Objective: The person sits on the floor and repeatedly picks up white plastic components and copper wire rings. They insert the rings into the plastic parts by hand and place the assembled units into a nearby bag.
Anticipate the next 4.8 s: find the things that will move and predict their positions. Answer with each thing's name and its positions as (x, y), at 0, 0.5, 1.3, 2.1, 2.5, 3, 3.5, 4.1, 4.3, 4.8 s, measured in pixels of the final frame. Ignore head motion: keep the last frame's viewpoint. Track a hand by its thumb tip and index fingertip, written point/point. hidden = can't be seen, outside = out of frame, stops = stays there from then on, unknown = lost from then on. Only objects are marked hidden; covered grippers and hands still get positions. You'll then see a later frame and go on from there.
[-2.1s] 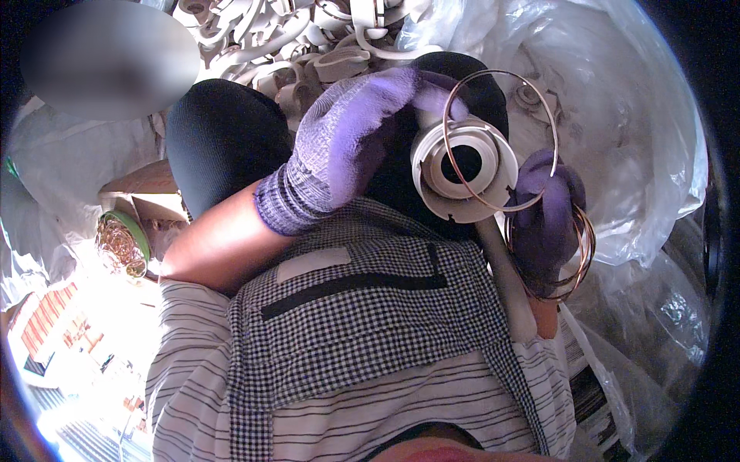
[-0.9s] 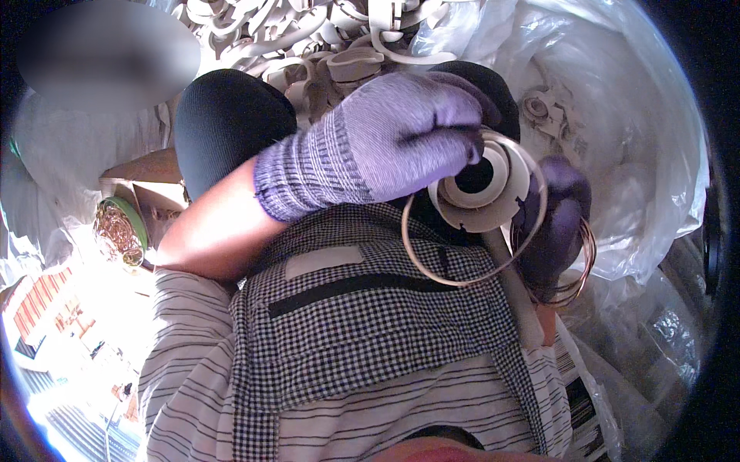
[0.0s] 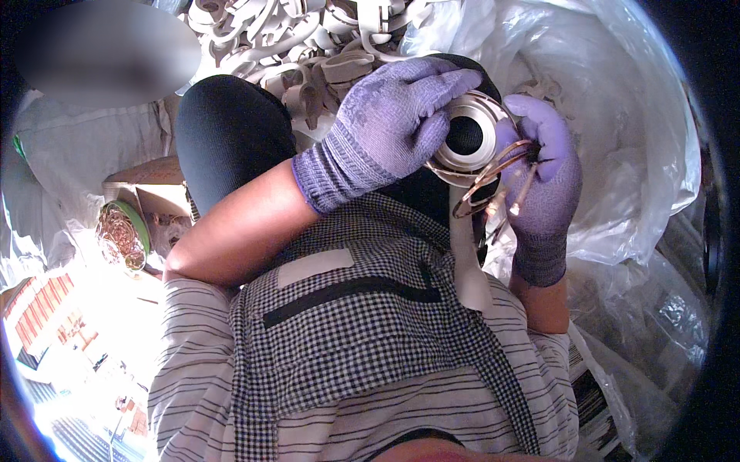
thin copper ring: (471, 134) (468, 147) (462, 141) (468, 145) (470, 145) (473, 150) (473, 135) (473, 135) (472, 144) (464, 139)
bunch of copper rings: (497, 185) (503, 188) (505, 200) (507, 199) (517, 206) (518, 215) (522, 192) (523, 208) (499, 201) (495, 210)
left hand: (437, 112)/(468, 74) (443, 126)/(456, 98) (441, 134)/(438, 123) (433, 121)/(434, 99) (433, 129)/(436, 102) (429, 134)/(423, 118) (449, 105)/(445, 99) (440, 119)/(451, 98) (434, 134)/(451, 102) (425, 170)/(451, 94)
right hand: (497, 127)/(506, 106) (504, 140)/(505, 123) (505, 126)/(514, 102) (509, 133)/(513, 110) (515, 141)/(523, 112) (523, 141)/(522, 116) (514, 125)/(511, 100) (510, 151)/(513, 119) (484, 188)/(512, 117) (476, 198)/(494, 112)

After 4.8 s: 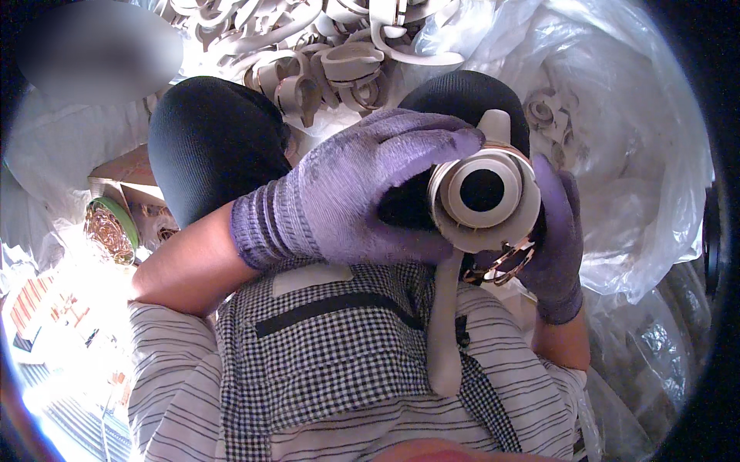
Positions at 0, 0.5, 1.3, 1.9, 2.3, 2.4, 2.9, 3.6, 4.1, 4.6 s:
white plastic jug top with handle: (484, 196) (483, 183) (474, 164) (446, 243) outside hidden hidden outside stops
thin copper ring: (482, 187) (486, 179) (478, 168) (453, 255) hidden hidden hidden hidden hidden hidden
bunch of copper rings: (499, 263) (515, 249) (520, 237) (478, 305) (543, 254) (559, 239) (541, 150) (599, 189) (526, 204) (509, 240)
white plastic jug top with handle: hidden hidden hidden hidden hidden hidden (550, 125) (585, 144) (500, 146) (477, 199)
left hand: (434, 222)/(481, 144) (439, 222)/(495, 126) (446, 215)/(484, 114) (431, 286)/(451, 190) outside unknown
right hand: (481, 241)/(521, 158) (477, 227)/(521, 139) (472, 222)/(519, 118) (456, 267)/(500, 245) (561, 211)/(574, 182) (579, 195)/(576, 174) (548, 134)/(543, 127) (598, 159)/(603, 151) (546, 157)/(546, 129) (536, 176)/(543, 133)

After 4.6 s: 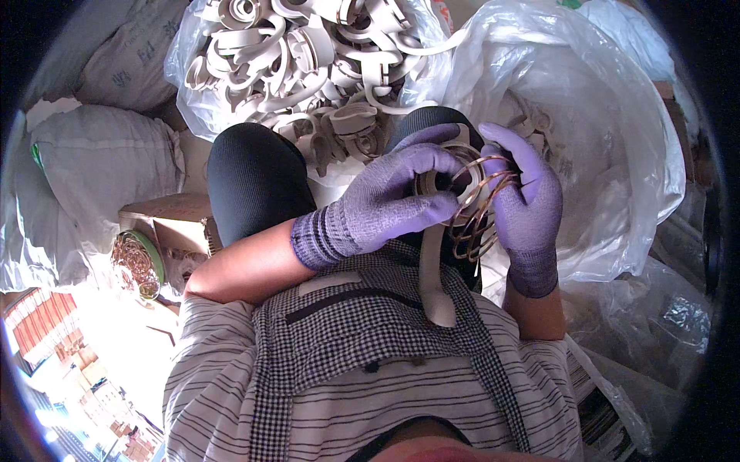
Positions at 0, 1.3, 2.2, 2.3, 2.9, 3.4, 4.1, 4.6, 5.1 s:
bunch of copper rings: (483, 215) (550, 260) (540, 273) (542, 275) (489, 200) (481, 247) (476, 241) (481, 245) (494, 229)
white plastic jug top with handle: (449, 185) (458, 180) (457, 181) (458, 181) (458, 185) (462, 192) (461, 192) (456, 197) (467, 185)
thin copper ring: (462, 191) (483, 195) (482, 187) (483, 188) (450, 197) (461, 188) (465, 186) (458, 191) (473, 182)
left hand: (446, 220)/(462, 174) (429, 166)/(445, 167) (427, 160)/(445, 168) (428, 169)/(444, 174) (444, 177)/(440, 171) (457, 169)/(453, 159) (455, 161)/(448, 153) (451, 167)/(456, 155) (451, 163)/(452, 141)
right hand: (489, 161)/(485, 129) (549, 205)/(523, 199) (532, 217)/(516, 214) (532, 212)/(517, 205) (474, 164)/(483, 143) (479, 206)/(502, 165) (481, 201)/(503, 154) (470, 217)/(497, 170) (489, 186)/(498, 150)

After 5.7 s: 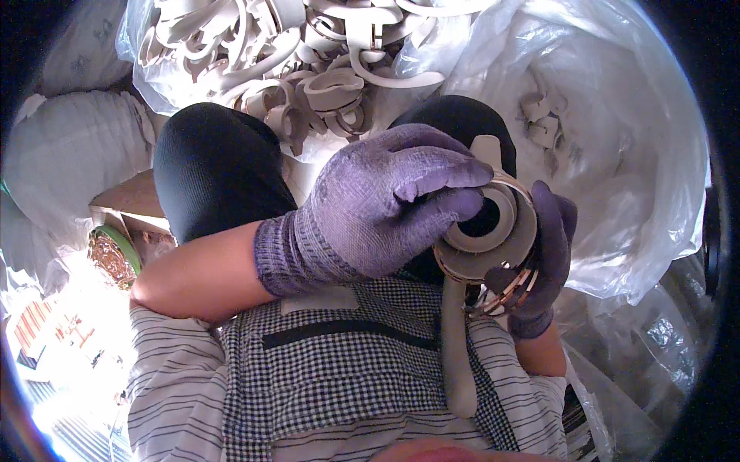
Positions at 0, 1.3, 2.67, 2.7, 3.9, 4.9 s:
bunch of copper rings: (502, 291) (499, 281) (530, 271) (534, 275) (544, 199) (537, 190)
white plastic jug top with handle: (482, 222) (481, 222) (469, 197) (470, 195) hidden outside
thin copper ring: (486, 226) (478, 210) (468, 196) (468, 196) hidden hidden
white plastic jug top with handle: hidden hidden hidden hidden (567, 140) (540, 174)
left hand: (459, 203)/(482, 177) (448, 232)/(481, 166) (451, 248)/(490, 141) (453, 254)/(480, 129) unknown
right hand: (473, 265)/(531, 185) (465, 262)/(515, 171) (473, 240)/(512, 136) (474, 245)/(515, 138) (553, 200)/(558, 186) (531, 176)/(541, 173)

